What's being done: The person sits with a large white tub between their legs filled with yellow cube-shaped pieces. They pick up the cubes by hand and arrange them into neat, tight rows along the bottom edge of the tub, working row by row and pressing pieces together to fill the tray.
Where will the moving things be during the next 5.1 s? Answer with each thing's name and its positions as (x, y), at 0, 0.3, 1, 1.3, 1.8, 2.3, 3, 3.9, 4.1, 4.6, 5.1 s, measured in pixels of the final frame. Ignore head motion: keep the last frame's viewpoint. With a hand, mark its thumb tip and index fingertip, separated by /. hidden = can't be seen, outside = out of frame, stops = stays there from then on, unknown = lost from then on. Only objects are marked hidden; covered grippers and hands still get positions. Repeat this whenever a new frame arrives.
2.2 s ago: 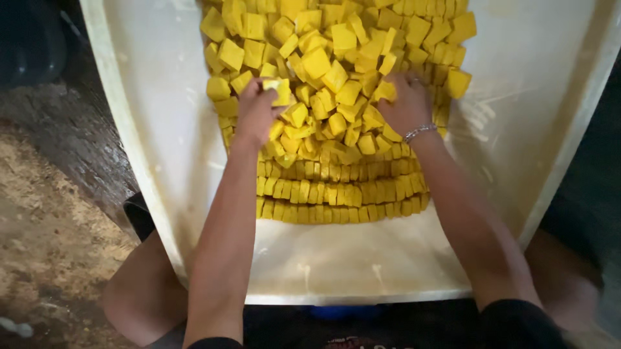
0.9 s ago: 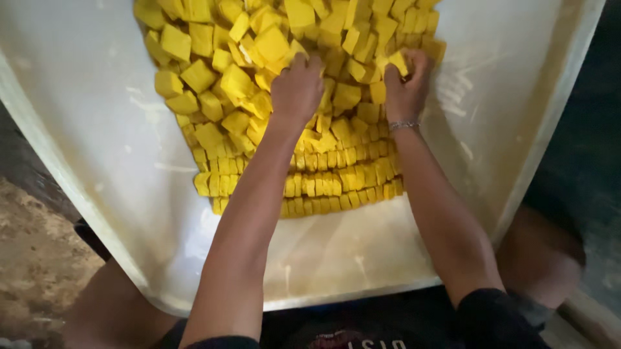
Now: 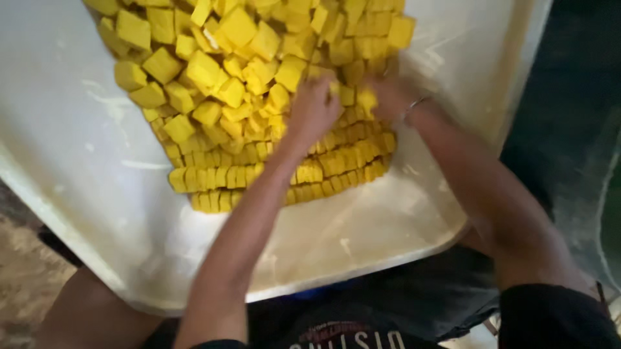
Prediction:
bunch of yellow cubes: hidden hidden hidden hidden outside outside outside (329, 9) (321, 5) (368, 13) (340, 44)
left hand: (333, 95)/(335, 79) (366, 129)/(364, 127) (374, 133)/(375, 121) (355, 135)/(353, 121) (266, 12)/outside outside (224, 3)/outside (255, 36)/(238, 7) (261, 44)/(248, 6) (267, 53)/(258, 24) (312, 81)/(298, 68)
right hand: (372, 106)/(359, 83) (372, 132)/(371, 123) (377, 125)/(375, 124) (390, 39)/(385, 21) outside outside (308, 2)/outside (314, 28)/outside (313, 28)/outside (353, 35)/outside (324, 68)/(368, 33)

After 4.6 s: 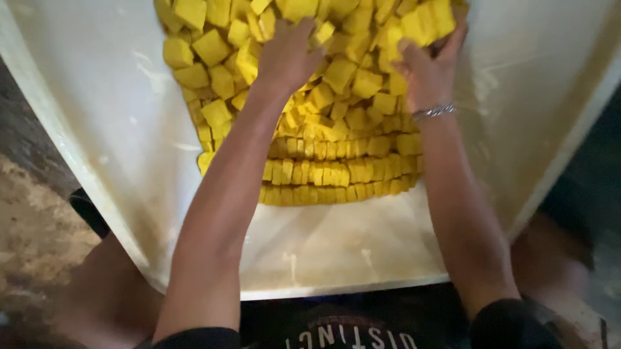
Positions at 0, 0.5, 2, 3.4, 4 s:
bunch of yellow cubes: (425, 23) (399, 54) (409, 98) hidden hidden
left hand: (313, 49)/(309, 19) (360, 87)/(346, 70) (380, 144)/(386, 129) (352, 151)/(355, 127) (288, 94)/(289, 68)
right hand: (407, 44)/(460, 15) (377, 75)/(429, 46) (408, 128)/(418, 84) (387, 94)/(393, 84) (366, 75)/(372, 60)

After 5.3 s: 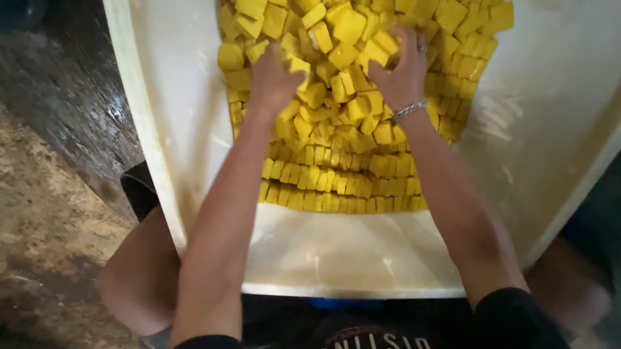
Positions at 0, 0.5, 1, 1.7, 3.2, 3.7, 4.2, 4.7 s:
bunch of yellow cubes: (378, 50) (351, 67) (356, 148) hidden hidden hidden hidden hidden
yellow cube: (299, 72) (292, 114) (324, 147) hidden hidden hidden hidden hidden
yellow cube: hidden hidden hidden hidden hidden (272, 121) (281, 103) (287, 95)
bunch of yellow cubes: hidden hidden hidden hidden hidden hidden (411, 94) (340, 112)
left hand: (305, 75)/(279, 47) (298, 114)/(283, 99) (327, 156)/(321, 137) (328, 163)/(330, 150) (286, 115)/(273, 120) (280, 120)/(265, 117) (283, 96)/(279, 91) (294, 90)/(284, 85)
right hand: (367, 65)/(386, 32) (345, 78)/(364, 35) (363, 165)/(353, 141) (354, 171)/(348, 158) (404, 132)/(404, 113) (390, 121)/(389, 109) (399, 104)/(413, 83) (361, 121)/(331, 115)

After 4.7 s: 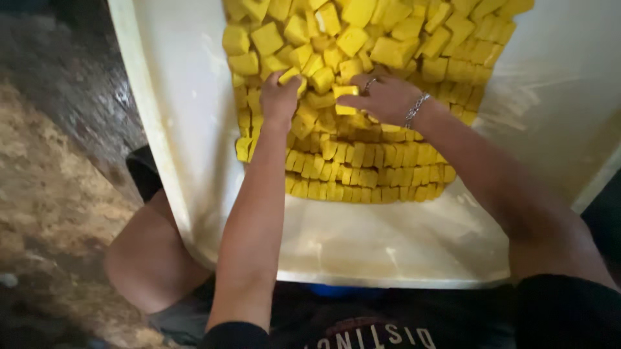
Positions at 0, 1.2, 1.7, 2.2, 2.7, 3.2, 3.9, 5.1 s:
yellow cube: (293, 80) (362, 100) (425, 85) (341, 136) hidden hidden hidden hidden
bunch of yellow cubes: (347, 99) (397, 82) (460, 73) (357, 108) hidden hidden hidden hidden
yellow cube: hidden hidden hidden (298, 119) (278, 114) (285, 117) hidden hidden
bunch of yellow cubes: hidden hidden hidden hidden hidden hidden (373, 149) (358, 46)
left hand: (301, 75)/(291, 70) (343, 83)/(351, 82) (314, 96)/(311, 93) (303, 126)/(291, 120) (280, 116)/(268, 108) (284, 110)/(274, 106) (346, 126)/(347, 133) outside
right hand: (368, 108)/(337, 102) (375, 105)/(420, 64) (442, 90)/(483, 63) (349, 131)/(371, 87) (317, 146)/(295, 128) (305, 154)/(299, 130) (371, 151)/(368, 134) (343, 59)/(363, 38)

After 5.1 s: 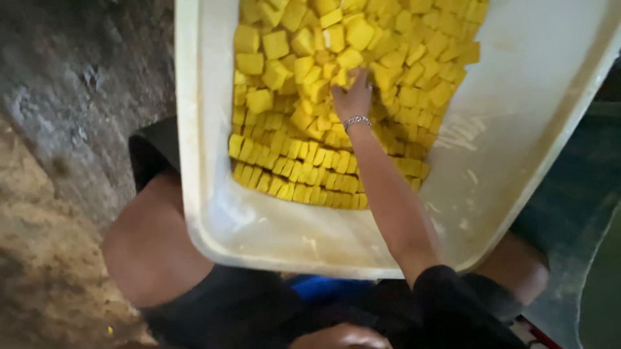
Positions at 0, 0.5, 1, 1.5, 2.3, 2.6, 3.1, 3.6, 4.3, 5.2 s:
bunch of yellow cubes: (346, 70) (357, 43) (357, 43) (384, 64) (375, 106) (366, 69) (346, 54) (355, 62) hidden hidden
left hand: outside (272, 65)/(272, 66) (253, 116)/(252, 97) (293, 101)/(283, 87) (359, 101)/(358, 102) (318, 80)/(319, 75) (273, 86)/(280, 71) (278, 76)/(267, 56) (292, 51)/(282, 20) (351, 114)/(349, 109)
right hand: (332, 78)/(352, 64) (352, 55)/(364, 36) (353, 60)/(362, 38) (373, 78)/(393, 59) (358, 125)/(382, 97) (352, 87)/(379, 60) (338, 72)/(346, 40) (340, 85)/(373, 48) (260, 144)/(245, 130) (356, 133)/(363, 113)

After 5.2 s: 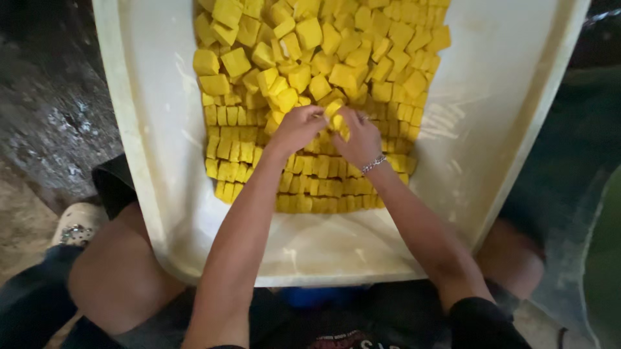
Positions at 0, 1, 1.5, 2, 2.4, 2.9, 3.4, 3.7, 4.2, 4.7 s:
bunch of yellow cubes: (337, 117) (352, 79) (382, 75) (329, 83) (359, 94) hidden hidden hidden hidden hidden
yellow cube: hidden (277, 94) (287, 120) (296, 123) (299, 128) (313, 128) (299, 130) hidden hidden hidden
yellow cube: hidden hidden hidden hidden hidden hidden hidden hidden (371, 103) (351, 122)
left hand: (324, 117)/(323, 112) (276, 106)/(268, 94) (290, 116)/(281, 115) (306, 132)/(297, 116) (308, 138)/(301, 123) (318, 133)/(308, 121) (294, 116)/(301, 112) (312, 144)/(317, 125) (302, 149)/(322, 125) (325, 140)/(334, 124)
right hand: (336, 134)/(339, 113) (342, 87)/(364, 67) (371, 83)/(389, 62) (343, 91)/(327, 76) (376, 116)/(366, 85) (389, 154)/(383, 139) (374, 145)/(380, 137) (337, 147)/(351, 129) (370, 112)/(373, 105) (354, 116)/(359, 109)

